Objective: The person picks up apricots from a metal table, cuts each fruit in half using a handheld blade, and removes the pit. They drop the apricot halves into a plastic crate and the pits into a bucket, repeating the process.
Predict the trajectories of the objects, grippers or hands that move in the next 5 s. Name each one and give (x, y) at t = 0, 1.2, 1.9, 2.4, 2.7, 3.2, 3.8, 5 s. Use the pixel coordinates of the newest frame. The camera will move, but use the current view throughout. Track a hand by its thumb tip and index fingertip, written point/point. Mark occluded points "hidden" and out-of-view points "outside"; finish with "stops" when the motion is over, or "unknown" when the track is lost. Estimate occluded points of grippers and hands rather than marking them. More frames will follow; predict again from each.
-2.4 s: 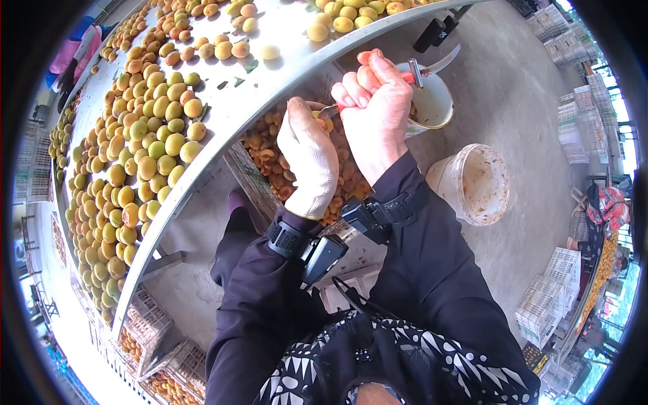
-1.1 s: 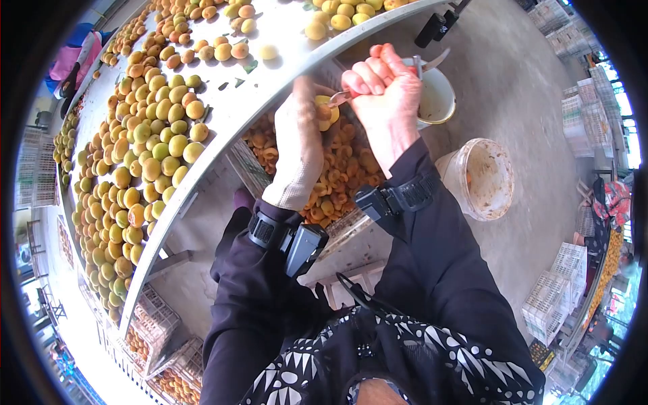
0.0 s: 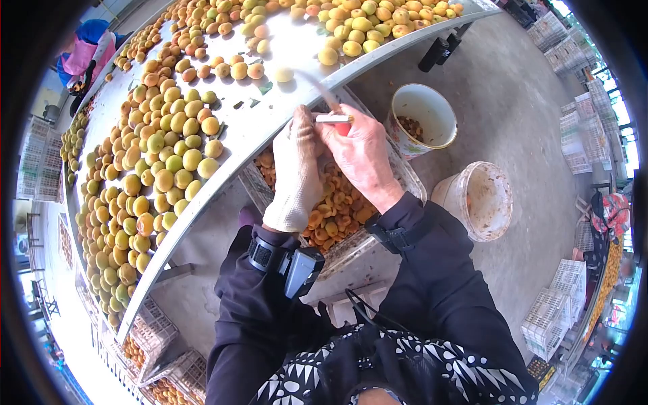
curved knife with red handle: (336, 116) (420, 118) (406, 120) (417, 107) (417, 107) (405, 108) (402, 114) (387, 107)
cut yellow apricot: (318, 132) (333, 133) (332, 140) (334, 147) (330, 148) (322, 156) hidden (322, 156)
left hand: (298, 108)/(321, 117) (302, 112)/(332, 109) (308, 118)/(330, 117) (309, 119)/(329, 123) (297, 116)/(330, 125) (302, 121)/(329, 137) stops
right hand: (318, 124)/(324, 116) (369, 84)/(360, 87) (356, 91)/(349, 98) (367, 85)/(364, 98) (390, 81)/(383, 105) (376, 86)/(369, 104) (377, 91)/(367, 106) (367, 87)/(361, 104)

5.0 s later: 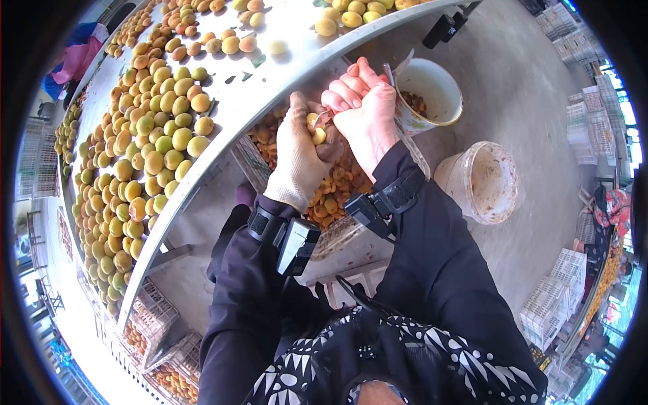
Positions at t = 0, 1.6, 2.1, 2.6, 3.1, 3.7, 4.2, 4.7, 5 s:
curved knife with red handle: (389, 77) (403, 100) (426, 69) (352, 57) (335, 10) outside outside (229, 20) (201, 24)
cut yellow apricot: (317, 129) (313, 141) (329, 140) hidden hidden hidden hidden hidden hidden
whole yellow apricot: (231, 45) (231, 45) (231, 45) (231, 45) (231, 45) (231, 45) (231, 45) (226, 53) (185, 93)
whole orange apricot: (248, 44) (248, 44) (248, 44) (248, 44) (248, 44) (248, 44) (248, 44) (247, 48) (207, 100)
small yellow apricot: hidden hidden hidden hidden (254, 19) (254, 19) (254, 19) (251, 35) (222, 79)
left hand: (294, 93)/(321, 111) (311, 145)/(306, 129) (319, 126)/(318, 125) (316, 134)/(325, 145) (304, 128)/(316, 139) (316, 130)/(327, 139) (338, 95)/(339, 99) (351, 92)/(351, 94) (366, 120)/(363, 121)
right hand: (367, 56)/(360, 73) (385, 115)/(384, 118) (410, 74)/(406, 78) (322, 71)/(321, 72) (301, 28)/(300, 26) outside (244, 4)/outside (231, 30)/(237, 24) (208, 36)/(217, 29)

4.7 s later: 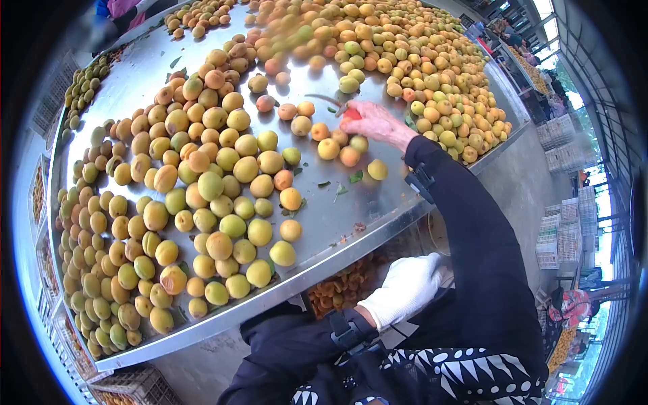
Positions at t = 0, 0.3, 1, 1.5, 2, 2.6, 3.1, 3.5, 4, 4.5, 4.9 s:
curved knife with red handle: (344, 109) (357, 131) (481, 301) (438, 303) (427, 315) (425, 317) (422, 316) (411, 307) (413, 299) (410, 295) (417, 294)
red-blushed orange apricot: hidden hidden (436, 312) (425, 309) (430, 307) (428, 307) (425, 305) (424, 304) (419, 287) (416, 285) (423, 289)
whole yellow apricot: (328, 149) (310, 203) (312, 191) stops
whole orange apricot: (350, 156) (328, 222) (313, 233) stops
small yellow apricot: (358, 144) (352, 209) (333, 228) stops
left hand: (443, 269)/(437, 263) (444, 290)/(436, 285) (439, 327)/(428, 286) (432, 329)/(418, 286) (433, 328)/(424, 285) (432, 327)/(424, 286) (426, 322)/(420, 287) (432, 317)/(416, 280) (430, 297)/(413, 271) (428, 292)/(412, 279) (425, 288)/(423, 284)
right hand: (346, 128)/(346, 117) (364, 158)/(366, 147) (454, 317)/(446, 307) (435, 316)/(427, 305) (422, 326)/(421, 308) (418, 328)/(419, 313) (414, 323)/(416, 315) (405, 316)/(410, 310) (407, 309)/(414, 302) (405, 306)/(415, 299) (410, 302)/(421, 298)

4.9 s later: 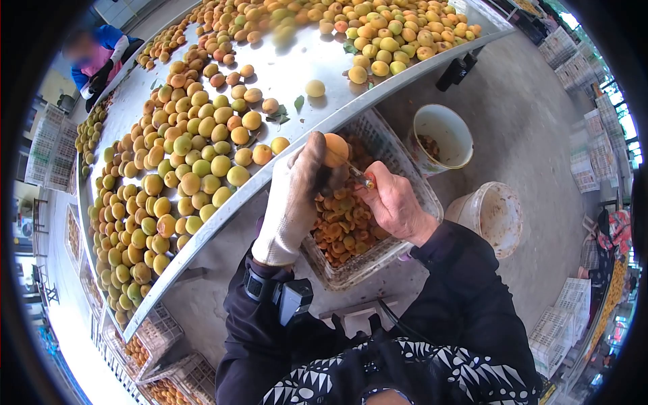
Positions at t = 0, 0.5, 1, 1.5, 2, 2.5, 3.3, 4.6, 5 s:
curved knife with red handle: (361, 177) (372, 185) (372, 143) (406, 131) (412, 133) (412, 134) (408, 137) (379, 175) (392, 154)
red-blushed orange apricot: (332, 150) (315, 143) (357, 171) (386, 157) (392, 159) (389, 157) (384, 157) (362, 182) (354, 167)
pitless orange apricot half: hidden hidden hidden (356, 165) (348, 165) (339, 163) (353, 183) hidden hidden
left hand: (318, 141)/(342, 152) (311, 139)/(322, 135) (368, 190)/(356, 155) (373, 184)/(355, 145) (362, 179)/(349, 149) (337, 165)/(349, 149) (356, 166)/(344, 158) (366, 200)/(361, 161) (364, 176)/(353, 151)
right hand: (356, 188)/(371, 182) (362, 187)/(378, 183) (364, 157)/(357, 160) (396, 143)/(377, 156) (412, 139)/(386, 153) (409, 138)/(385, 151) (400, 144)/(381, 155) (365, 182)/(374, 170) (369, 166)/(366, 160)

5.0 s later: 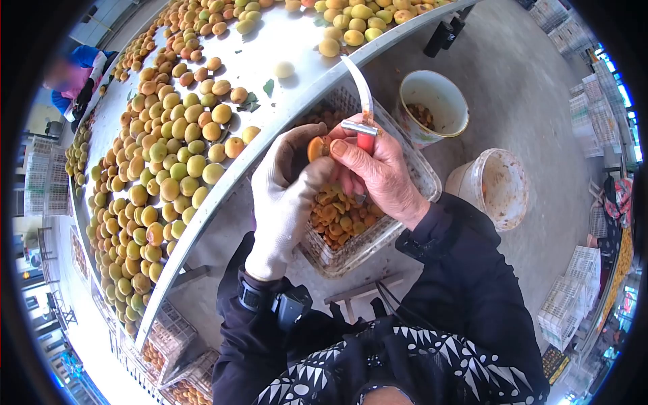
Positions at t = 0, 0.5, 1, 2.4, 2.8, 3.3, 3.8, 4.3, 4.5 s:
curved knife with red handle: (362, 129) (391, 109) (434, 95) (433, 95) (412, 120) (397, 107) (413, 103) (377, 113) (329, 162)
red-blushed orange apricot: (320, 150) (283, 154) (328, 167) (328, 168) (330, 168) (336, 171) (341, 175) (314, 153) (315, 153)
left hand: (331, 159)/(318, 131) (256, 129)/(294, 138) (293, 128)/(328, 138) (292, 124)/(329, 142) (288, 126)/(326, 146) (307, 127)/(334, 143) (321, 127)/(344, 150) (295, 119)/(325, 138) (292, 115)/(327, 132)
right hand: (336, 146)/(334, 140) (362, 109)/(353, 122) (381, 77)/(359, 94) (391, 78)/(369, 94) (345, 110)/(340, 114) (342, 105)/(337, 117) (383, 87)/(371, 105) (334, 138)/(332, 128) (321, 166)/(318, 147)

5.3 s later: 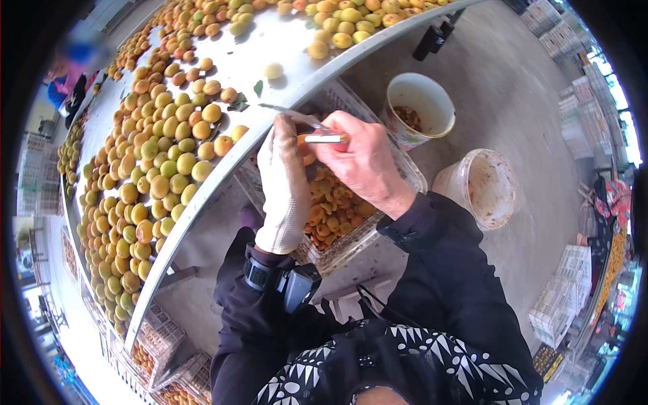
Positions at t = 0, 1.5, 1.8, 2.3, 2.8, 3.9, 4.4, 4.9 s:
curved knife with red handle: (326, 138) (361, 92) (342, 101) (343, 107) (344, 100) (312, 151) (314, 156) (308, 165)
whole yellow apricot: (212, 113) (212, 113) (217, 112) (229, 110) (248, 107) (259, 132) stops
left hand: (280, 124)/(313, 126) (307, 143)/(300, 135) (205, 115)/(199, 112) (211, 109)/(207, 99) (241, 112)/(233, 96) (265, 150)/(237, 120) stops
right hand: (313, 141)/(326, 138) (340, 105)/(348, 108) (329, 122)/(335, 123) (331, 129)/(336, 131) (323, 120)/(324, 125) (301, 164)/(310, 153) (302, 168)/(313, 160) (299, 180)/(310, 170)

